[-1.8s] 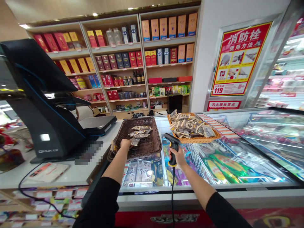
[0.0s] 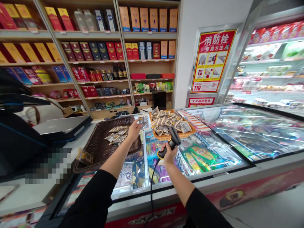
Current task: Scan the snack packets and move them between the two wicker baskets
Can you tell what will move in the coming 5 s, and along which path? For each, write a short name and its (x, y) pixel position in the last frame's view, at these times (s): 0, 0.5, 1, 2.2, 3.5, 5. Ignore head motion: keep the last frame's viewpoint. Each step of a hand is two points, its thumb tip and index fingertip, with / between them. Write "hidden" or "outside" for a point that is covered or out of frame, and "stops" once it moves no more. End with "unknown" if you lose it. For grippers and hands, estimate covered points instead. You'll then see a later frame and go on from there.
black and yellow barcode scanner: (172, 141) (177, 142) (166, 139) (155, 146) (146, 147) (155, 143)
small snack packet: (141, 122) (167, 123) hidden hidden hidden hidden
small snack packet: hidden hidden hidden (127, 139) (126, 133) hidden
left hand: (145, 125)/(143, 120) (171, 125)/(170, 124) (144, 126)/(141, 127) (128, 142)/(122, 137) (125, 132)/(124, 131) (119, 139)/(117, 137)
right hand: (167, 142)/(169, 145) (173, 141)/(174, 144) (161, 143)/(163, 145) (151, 150)/(154, 149) (146, 155)/(146, 152) (151, 147)/(154, 148)

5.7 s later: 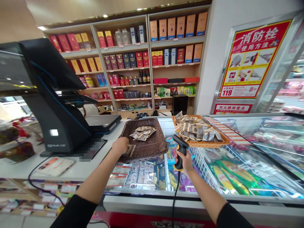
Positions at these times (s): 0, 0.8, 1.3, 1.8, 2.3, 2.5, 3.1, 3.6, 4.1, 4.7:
black and yellow barcode scanner: (181, 148) (180, 145) (176, 146) (188, 145) (206, 149) (204, 148) (179, 146) (179, 148) (180, 147) (186, 145)
small snack packet: (129, 151) (163, 130) (161, 128) (162, 127) (188, 127) hidden hidden hidden hidden hidden
small snack packet: hidden hidden hidden hidden hidden hidden hidden (145, 141) (153, 134) (164, 127)
left hand: (129, 150)/(129, 145) (163, 131)/(156, 124) (161, 129)/(157, 124) (162, 128)/(159, 124) (189, 131)/(185, 128) (184, 128)/(180, 125) (145, 140)/(145, 137) (147, 138)/(142, 141) unknown
right hand: (177, 151)/(179, 152) (177, 151)/(178, 151) (176, 153)/(176, 149) (184, 149)/(185, 150) (200, 147)/(201, 151) (198, 147)/(199, 151) (175, 150)/(177, 150) (176, 151)/(178, 152) (176, 151)/(178, 151) (181, 150)/(183, 151)

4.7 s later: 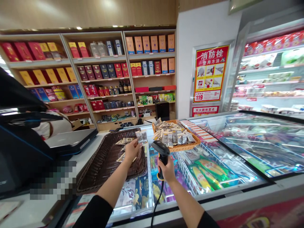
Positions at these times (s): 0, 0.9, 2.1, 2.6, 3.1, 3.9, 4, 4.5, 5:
black and yellow barcode scanner: (162, 153) (178, 152) (160, 156) (150, 159) (149, 160) (202, 148) (201, 148) (180, 144) (162, 155)
small snack packet: (142, 137) (148, 137) hidden hidden hidden hidden hidden hidden hidden
small snack packet: hidden hidden (130, 158) (129, 145) (130, 144) (169, 133) (169, 132) hidden hidden
left hand: (141, 144)/(141, 140) (145, 139)/(149, 136) (131, 160)/(124, 155) (128, 144)/(127, 143) (128, 143)/(128, 143) (172, 135)/(168, 132) (172, 134)/(168, 132) (134, 141)/(135, 140) (131, 147)/(130, 150)
right hand: (158, 160)/(159, 160) (173, 155)/(173, 158) (156, 161)/(157, 161) (150, 168)/(150, 164) (149, 170)/(149, 165) (198, 148)/(198, 151) (198, 149)/(198, 152) (175, 148)/(177, 149) (158, 159)/(160, 158)

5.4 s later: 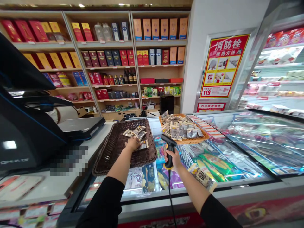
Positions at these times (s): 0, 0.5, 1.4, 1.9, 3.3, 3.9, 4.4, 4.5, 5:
black and yellow barcode scanner: (170, 146) (170, 146) (159, 149) (185, 140) (168, 141) (166, 143) (162, 145) (160, 147) (170, 142)
small snack packet: (141, 136) (138, 140) (142, 133) (149, 128) hidden hidden hidden hidden hidden
small snack packet: hidden hidden hidden hidden (135, 136) (139, 131) (141, 132) stops
left hand: (141, 145)/(139, 143) (137, 139)/(135, 140) (143, 134)/(142, 133) (150, 128)/(148, 126) (136, 138)/(136, 137) (139, 136)/(139, 133) unknown
right hand: (166, 150)/(168, 149) (166, 152)/(168, 151) (159, 158)/(159, 152) (179, 144)/(180, 144) (164, 145)/(165, 145) (163, 147)/(165, 147) (159, 153)/(161, 152) (158, 154)/(160, 153) (168, 148)/(169, 148)

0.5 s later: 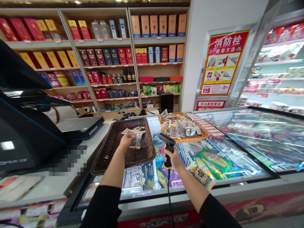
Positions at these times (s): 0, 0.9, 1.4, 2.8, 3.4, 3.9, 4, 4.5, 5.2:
black and yellow barcode scanner: (168, 145) (157, 148) (183, 138) (166, 139) (165, 141) (160, 144) (159, 145) (169, 141) (191, 138)
small snack packet: (137, 139) (140, 132) (148, 127) hidden hidden hidden hidden hidden hidden
small snack packet: hidden hidden hidden (134, 135) (138, 130) (139, 131) (140, 131) (141, 131) (173, 116)
left hand: (136, 138)/(134, 139) (142, 133)/(141, 132) (148, 127)/(146, 125) (135, 137)/(134, 136) (138, 135)/(138, 132) unknown
right hand: (164, 150)/(167, 150) (158, 157)/(157, 150) (178, 142)/(179, 143) (163, 144)/(164, 144) (161, 145)/(164, 145) (158, 152)/(160, 151) (157, 153)/(159, 152) (166, 146)/(168, 147) (189, 138)/(185, 139)

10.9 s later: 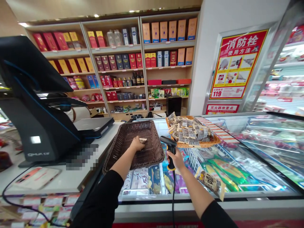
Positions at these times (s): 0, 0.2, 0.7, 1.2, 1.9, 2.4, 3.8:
black and yellow barcode scanner: (170, 148) (171, 147) (167, 146) (166, 146) (197, 143) (201, 145) (243, 157)
small snack packet: (142, 140) (142, 140) (148, 131) (152, 132) (160, 119) (191, 118) hidden
large yellow-edged snack packet: (210, 182) (210, 182) (210, 182) (210, 182) (210, 182) (210, 182) (207, 168)
left hand: (144, 147)/(140, 139) (143, 145)/(140, 143) (150, 135)/(148, 134) (151, 137)/(150, 133) (156, 124)/(158, 120) (184, 122)/(191, 119) (202, 168)/(213, 170)
right hand: (167, 151)/(170, 151) (168, 151)/(170, 150) (167, 154)/(167, 149) (166, 155)/(166, 147) (191, 145)/(189, 148) (199, 143)/(192, 147) (237, 159)/(240, 159)

